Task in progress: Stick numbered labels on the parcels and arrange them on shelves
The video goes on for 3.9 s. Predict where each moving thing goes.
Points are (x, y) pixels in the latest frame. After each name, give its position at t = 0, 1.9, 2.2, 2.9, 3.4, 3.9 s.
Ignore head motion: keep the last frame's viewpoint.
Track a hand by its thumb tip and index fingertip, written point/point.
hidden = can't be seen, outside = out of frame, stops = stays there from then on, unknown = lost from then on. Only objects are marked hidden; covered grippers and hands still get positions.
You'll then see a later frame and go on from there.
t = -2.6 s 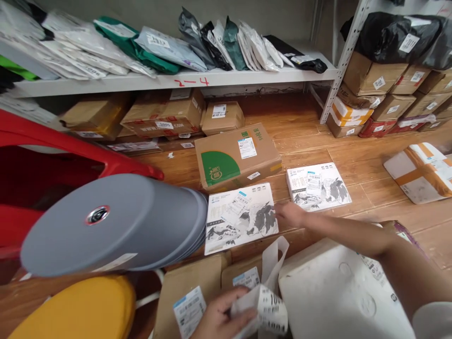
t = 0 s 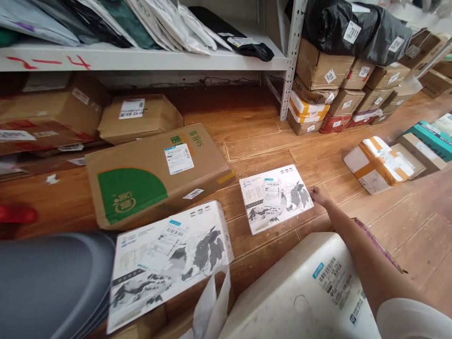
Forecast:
strip of numbered labels: (210, 309) hidden outside outside outside (335, 325)
right hand: (305, 189)/(306, 190) (284, 188)/(282, 192) outside outside outside/(342, 336) (341, 292)/(333, 286)

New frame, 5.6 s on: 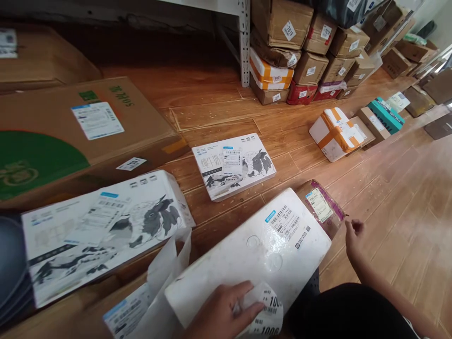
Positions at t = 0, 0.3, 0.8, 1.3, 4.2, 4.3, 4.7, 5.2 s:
strip of numbered labels: (264, 311) (265, 263) (270, 260) (267, 261) outside outside outside outside
left hand: (260, 302)/(252, 311) (264, 263)/(263, 267) (266, 250)/(264, 257) (265, 249)/(261, 258) unknown
right hand: (339, 219)/(338, 224) (271, 277)/(272, 265) (264, 246)/(272, 244) (269, 248)/(271, 244) outside outside outside outside

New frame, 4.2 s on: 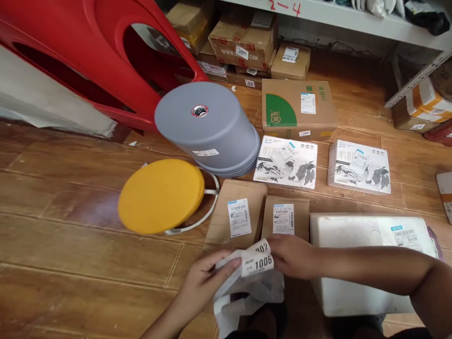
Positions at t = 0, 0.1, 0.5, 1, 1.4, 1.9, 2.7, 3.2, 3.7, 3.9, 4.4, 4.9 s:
strip of numbered labels: (254, 261) (251, 247) (251, 245) (248, 255) (242, 291) (226, 290) (227, 291) (244, 281) (250, 267) (248, 268) (246, 282) (245, 283)
left hand: (241, 256)/(241, 263) (239, 245)/(239, 252) (242, 232)/(243, 244) (251, 236)/(248, 246) (249, 276)/(245, 278) (218, 299)/(229, 287) (236, 284)/(230, 288) (261, 261)/(262, 236) (263, 241)/(259, 227) (254, 250)/(253, 243) (252, 268)/(252, 260) (252, 267)/(253, 260)
right hand: (268, 265)/(261, 267) (274, 241)/(258, 232) (254, 243)/(257, 241) (250, 246)/(258, 242) (252, 275)/(255, 277) (290, 261)/(291, 265) (288, 264)/(291, 274) (289, 240)/(298, 242) (293, 250)/(296, 252) (290, 242)/(293, 245) (290, 245)/(295, 245) unknown

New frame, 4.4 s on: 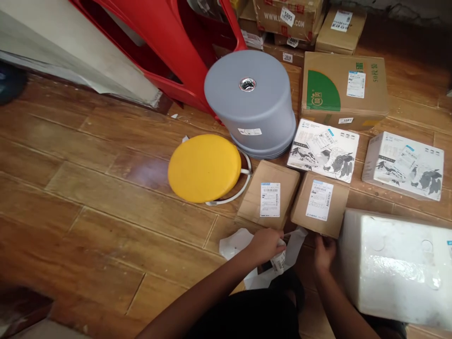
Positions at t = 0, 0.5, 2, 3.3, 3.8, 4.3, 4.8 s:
strip of numbered labels: (277, 259) (277, 260) (285, 243) (261, 272) (263, 274) (271, 249) (320, 214)
left hand: (283, 248)/(282, 241) (284, 247)/(283, 241) (287, 231)/(285, 232) (262, 248)/(261, 251) (256, 236)/(253, 236) unknown

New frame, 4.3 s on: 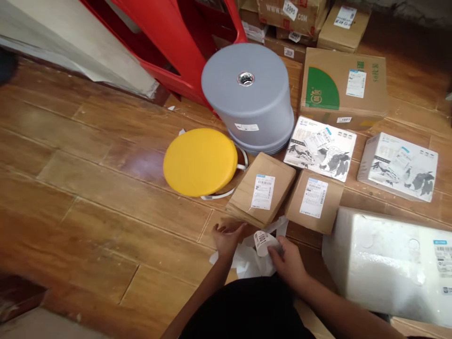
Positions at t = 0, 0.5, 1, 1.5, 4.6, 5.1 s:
strip of numbered labels: (263, 245) (311, 212) hidden hidden hidden hidden
right hand: (266, 252)/(266, 254) (321, 213)/(317, 220) unknown

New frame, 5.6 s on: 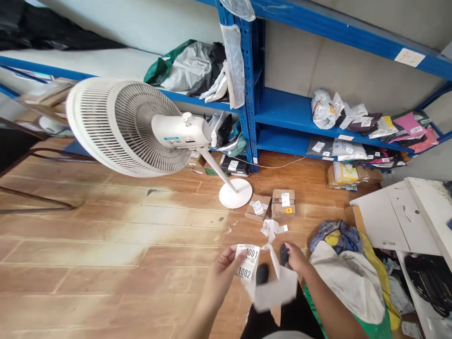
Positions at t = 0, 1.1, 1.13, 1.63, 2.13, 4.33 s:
strip of numbered labels: (251, 268) (294, 207) (294, 207) (281, 209) (270, 216) (258, 236)
left hand: (253, 252)/(246, 251) (299, 203)/(294, 205) (298, 203)/(294, 205) (284, 203)/(281, 210) (270, 212)/(271, 217) (255, 232)/(258, 239)

